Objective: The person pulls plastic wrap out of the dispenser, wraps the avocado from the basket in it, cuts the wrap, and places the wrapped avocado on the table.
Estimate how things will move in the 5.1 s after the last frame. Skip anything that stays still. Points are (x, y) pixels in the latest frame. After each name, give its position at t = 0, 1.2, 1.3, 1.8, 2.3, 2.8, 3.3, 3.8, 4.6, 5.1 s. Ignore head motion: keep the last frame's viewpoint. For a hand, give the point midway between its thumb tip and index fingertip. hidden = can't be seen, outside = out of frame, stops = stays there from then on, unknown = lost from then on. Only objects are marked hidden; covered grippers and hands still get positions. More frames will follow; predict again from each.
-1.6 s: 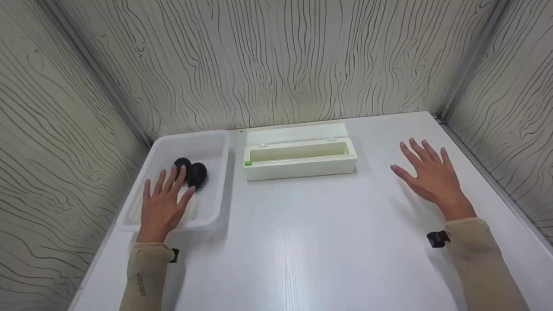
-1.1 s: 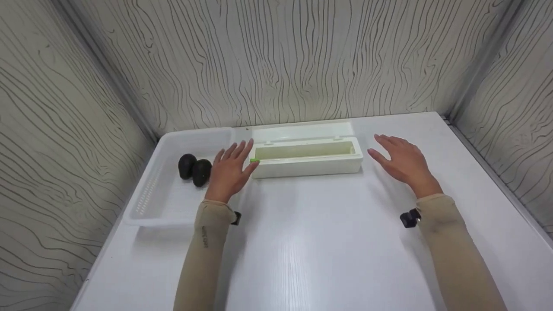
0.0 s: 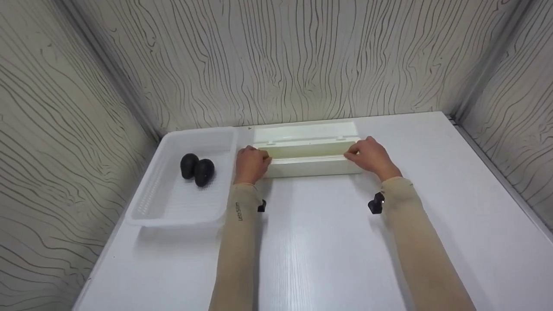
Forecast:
right hand: (353, 163) (352, 160) (352, 159) (352, 157) (351, 155) (350, 157) (341, 155) (333, 159) (332, 158) (346, 154)

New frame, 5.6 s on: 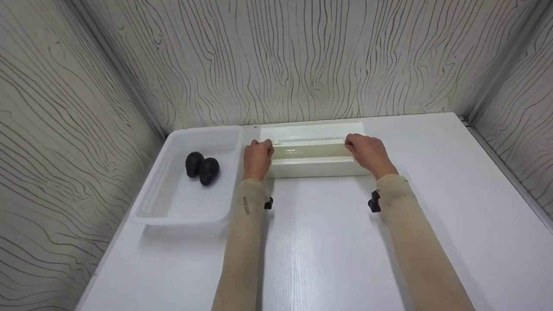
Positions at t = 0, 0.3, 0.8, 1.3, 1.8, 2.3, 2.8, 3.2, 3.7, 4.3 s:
clear plastic wrap sheet: (309, 149) (309, 149) (309, 148) (309, 147) (309, 146) (309, 145) (309, 144) (309, 142) (310, 140) (310, 138)
left hand: (278, 159) (278, 158) (276, 158) (277, 155) (276, 153) (276, 151) (275, 149) (274, 145) (274, 142) (272, 137)
right hand: (353, 154) (353, 153) (353, 150) (355, 147) (356, 146) (357, 145) (357, 143) (358, 139) (359, 137) (361, 131)

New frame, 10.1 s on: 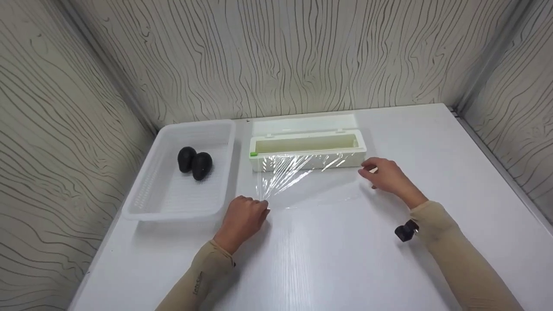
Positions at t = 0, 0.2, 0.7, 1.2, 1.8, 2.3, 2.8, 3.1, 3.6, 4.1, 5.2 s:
clear plastic wrap sheet: (309, 182) (309, 182) (311, 181) (310, 178) (311, 178) (310, 173) (308, 161) (307, 156) (307, 154) (309, 151) (309, 140)
left hand: (271, 219) (273, 208) (270, 177) (274, 172) (276, 170) (273, 167) (273, 160) (272, 156) (271, 150) (271, 147) (268, 130)
right hand: (366, 176) (364, 173) (358, 167) (356, 166) (355, 168) (356, 164) (357, 157) (357, 154) (359, 151) (361, 148) (369, 129)

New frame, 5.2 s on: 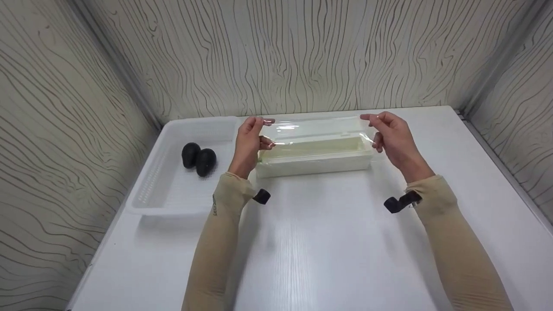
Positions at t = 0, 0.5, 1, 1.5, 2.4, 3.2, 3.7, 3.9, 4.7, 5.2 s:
clear plastic wrap sheet: (314, 139) (318, 151) (320, 181) (322, 209) (322, 216) (319, 210) (317, 198) (318, 196) (317, 192) (317, 186)
left hand: (273, 128) (273, 142) (275, 178) (278, 211) (274, 239) (268, 174) (273, 163) (273, 161) (280, 158) (279, 154)
right hand: (376, 130) (381, 137) (386, 166) (383, 201) (382, 227) (374, 165) (374, 156) (371, 155) (362, 155) (364, 150)

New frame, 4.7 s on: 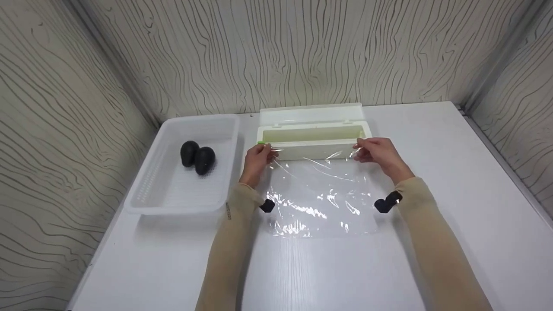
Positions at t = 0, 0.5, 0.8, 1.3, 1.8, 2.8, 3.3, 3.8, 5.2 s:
clear plastic wrap sheet: (317, 190) (317, 184) (317, 179) (318, 171) (319, 169) (318, 177) (319, 181) (318, 191) (318, 202)
left hand: (279, 155) (278, 151) (278, 147) (276, 142) (277, 142) (283, 179) (284, 177) (281, 195) (278, 241)
right hand: (362, 152) (365, 147) (366, 143) (367, 138) (369, 137) (366, 168) (359, 177) (363, 186) (370, 230)

